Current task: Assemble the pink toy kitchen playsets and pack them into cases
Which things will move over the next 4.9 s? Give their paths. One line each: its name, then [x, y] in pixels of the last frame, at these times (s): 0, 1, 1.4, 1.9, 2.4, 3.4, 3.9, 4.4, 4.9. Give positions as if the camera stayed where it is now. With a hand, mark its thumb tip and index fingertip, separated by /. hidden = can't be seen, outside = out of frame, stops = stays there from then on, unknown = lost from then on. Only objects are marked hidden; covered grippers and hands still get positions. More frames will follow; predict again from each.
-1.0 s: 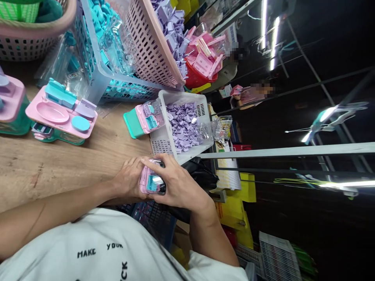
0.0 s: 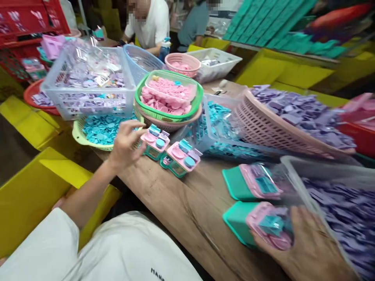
pink and teal toy kitchen playset: [258, 225] [251, 208] [258, 205] stops
pink and teal toy kitchen playset: [182, 158] [182, 158] [182, 158] [182, 157] [192, 181] [210, 200] [209, 200] [207, 198] [204, 195]
clear plastic cover: [277, 226] [277, 212] [278, 209] stops
clear plastic cover: hidden hidden [223, 206] [210, 219] [240, 228] [212, 190] [210, 190] stops
left hand: [146, 142]/[149, 135] [117, 66]/[105, 70] [190, 201]/[187, 207] [189, 166]/[192, 144] [187, 203]/[198, 161] [211, 217]/[206, 179] stops
right hand: [252, 223]/[294, 203] [227, 203]/[243, 187] [265, 223]/[214, 179] [195, 234]/[212, 203] [219, 239]/[255, 202] [202, 207]/[207, 174] [199, 211]/[205, 175] [202, 209]/[203, 177] [204, 211]/[199, 175]

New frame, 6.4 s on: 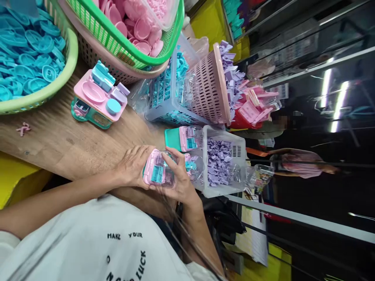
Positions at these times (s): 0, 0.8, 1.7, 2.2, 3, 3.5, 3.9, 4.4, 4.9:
pink and teal toy kitchen playset: [155, 169] [163, 132] [161, 128] stops
pink and teal toy kitchen playset: [100, 97] [100, 97] [100, 97] [100, 97] [110, 105] [113, 123] [125, 146] [139, 158] [151, 169]
clear plastic cover: [165, 170] [175, 129] [175, 124] stops
clear plastic cover: hidden hidden hidden hidden [154, 169] [151, 167] [150, 171] [174, 182] [165, 175]
left hand: [153, 187]/[157, 150] [49, 62]/[62, 34] unknown
right hand: [150, 187]/[161, 153] [160, 127]/[188, 124] [145, 142]/[154, 133] [132, 149]/[135, 143] [164, 165]/[169, 153] [153, 185]/[163, 166] [156, 175]/[156, 159] [166, 201]/[180, 163] [151, 191]/[156, 160]

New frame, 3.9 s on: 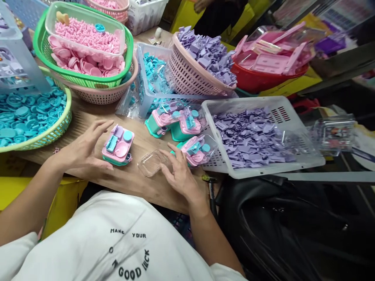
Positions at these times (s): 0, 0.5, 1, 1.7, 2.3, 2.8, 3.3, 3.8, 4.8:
pink and teal toy kitchen playset: [118, 146] [138, 155] [157, 163] [158, 165] [153, 163] stops
clear plastic cover: [151, 164] [160, 163] [150, 158] [149, 158] [146, 158] [143, 159] [143, 160] [138, 159] [139, 158]
left hand: [114, 167]/[114, 123] [141, 173]/[132, 133] [157, 181]/[146, 142] [158, 180]/[150, 147] [158, 178]/[149, 148] [157, 177]/[149, 149] [157, 177]/[149, 149] [158, 177]/[148, 149] [157, 179]/[147, 145]
right hand: [158, 166]/[154, 152] [159, 182]/[161, 145] [146, 177]/[139, 148] [147, 175]/[141, 149] [145, 174]/[136, 146] [142, 175]/[133, 147] [143, 175]/[132, 148] [141, 173]/[128, 144] [141, 174]/[127, 146]

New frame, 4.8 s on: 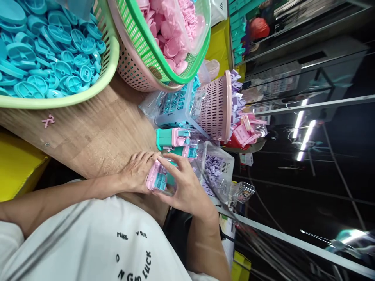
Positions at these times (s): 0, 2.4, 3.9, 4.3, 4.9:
pink and teal toy kitchen playset: [189, 173] [189, 173] [189, 173] [199, 187] outside
pink and teal toy kitchen playset: [158, 175] outside hidden hidden hidden
clear plastic cover: [197, 175] [197, 175] [197, 175] [212, 189] outside
clear plastic cover: [166, 177] outside hidden hidden hidden
left hand: [158, 192]/[161, 155] outside [189, 204]/[215, 199] [196, 202]/[221, 173] unknown
right hand: [154, 189]/[156, 156] outside/[184, 275] [149, 231]/[145, 226] [147, 244]/[156, 242] outside

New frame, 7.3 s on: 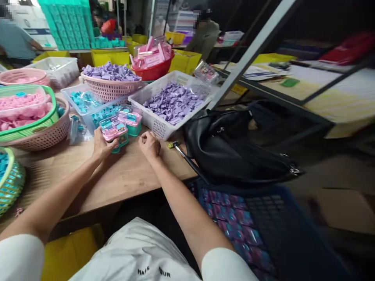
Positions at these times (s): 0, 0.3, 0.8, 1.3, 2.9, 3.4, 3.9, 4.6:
pink and teal toy kitchen playset: [115, 135] [115, 135] [101, 136] [157, 143] outside [312, 256] [312, 274] outside
pink and teal toy kitchen playset: [130, 122] [130, 122] [129, 130] [196, 166] outside outside outside outside
clear plastic cover: [113, 127] [113, 127] [99, 128] [159, 137] outside [327, 256] [333, 276] outside
left hand: [118, 140]/[107, 127] [119, 141]/[107, 128] [108, 140]/[92, 132] [160, 155]/[152, 143] outside/[305, 259] [299, 264]/[278, 227] outside/[290, 247] outside
right hand: [139, 137]/[142, 134] [136, 132]/[146, 121] [127, 138]/[141, 127] [182, 182]/[203, 159] outside unknown

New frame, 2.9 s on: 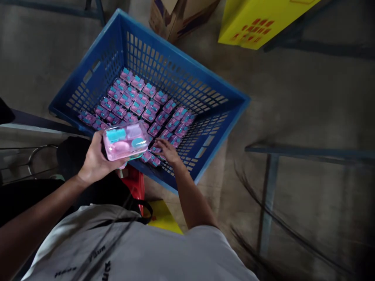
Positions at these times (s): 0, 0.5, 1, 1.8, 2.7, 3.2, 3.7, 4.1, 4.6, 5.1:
pink and teal toy kitchen playset: [126, 144] [110, 130] [125, 139] [164, 155] hidden hidden hidden hidden hidden hidden
pink and teal toy kitchen playset: [156, 150] [150, 154] [143, 159] [143, 159] [143, 159] [143, 159] hidden hidden hidden hidden
clear plastic cover: [125, 139] [106, 124] [124, 131] [176, 155] hidden hidden hidden hidden hidden hidden
left hand: [128, 159]/[111, 138] [115, 144]/[95, 126] [126, 150]/[114, 129] [152, 173]/[160, 168] [133, 163]/[137, 159] [130, 168]/[132, 163] [57, 229]/[61, 222] outside outside outside

